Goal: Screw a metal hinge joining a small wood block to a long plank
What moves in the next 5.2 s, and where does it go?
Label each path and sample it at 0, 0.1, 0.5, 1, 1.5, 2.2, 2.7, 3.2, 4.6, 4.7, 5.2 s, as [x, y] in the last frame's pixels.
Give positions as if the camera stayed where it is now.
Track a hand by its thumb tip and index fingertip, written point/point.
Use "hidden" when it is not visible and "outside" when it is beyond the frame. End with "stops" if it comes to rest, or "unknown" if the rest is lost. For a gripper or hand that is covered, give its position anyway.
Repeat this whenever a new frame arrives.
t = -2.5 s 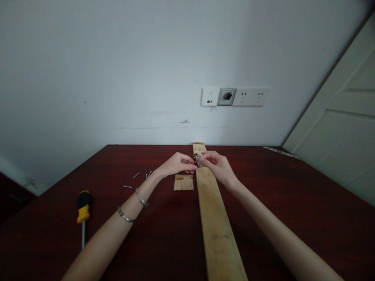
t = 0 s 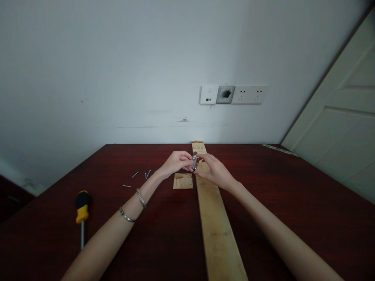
small metal hinge: [195, 162] [194, 162] [195, 162] [197, 164] [194, 176] [196, 180] stops
left hand: [195, 162]/[193, 161] [195, 162]/[193, 162] [195, 165]/[194, 159] [195, 173]/[197, 160] [192, 182]/[190, 179] [193, 187]/[191, 182] stops
right hand: [196, 172]/[196, 157] [196, 170]/[196, 158] [198, 170]/[195, 158] [198, 171]/[194, 159] [197, 182]/[194, 174] [199, 186]/[195, 179] [200, 186]/[197, 179] stops

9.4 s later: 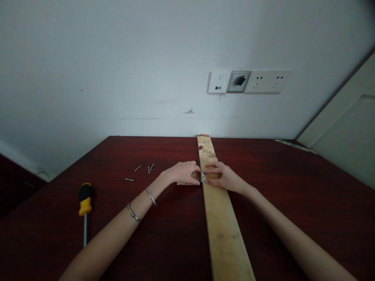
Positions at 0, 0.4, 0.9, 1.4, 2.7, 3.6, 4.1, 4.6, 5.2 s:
left hand: [200, 185]/[200, 176] [199, 185]/[200, 175] [199, 185]/[199, 176] [201, 185]/[199, 175] [202, 185]/[199, 175] [197, 189]/[196, 171] [190, 189]/[190, 173] [191, 189]/[191, 173] [196, 189]/[198, 167]

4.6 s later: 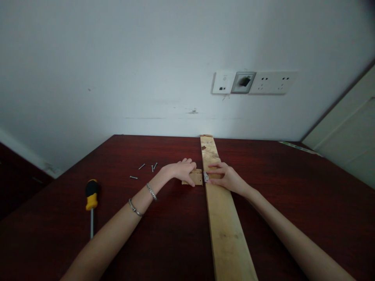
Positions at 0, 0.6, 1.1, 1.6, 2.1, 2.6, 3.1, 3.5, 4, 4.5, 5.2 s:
left hand: [194, 188]/[194, 173] [199, 188]/[201, 167] [204, 186]/[202, 172] stops

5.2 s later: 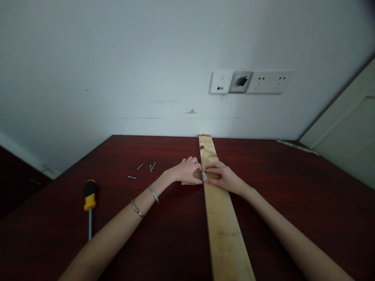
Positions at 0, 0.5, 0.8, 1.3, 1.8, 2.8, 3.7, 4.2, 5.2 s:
right hand: [206, 181]/[203, 173] [208, 181]/[203, 173] [207, 181]/[203, 172] [207, 180]/[204, 173] [210, 172]/[206, 171] [210, 174]/[207, 174] [207, 179]/[201, 175] [207, 181]/[202, 175] [211, 181]/[204, 176]

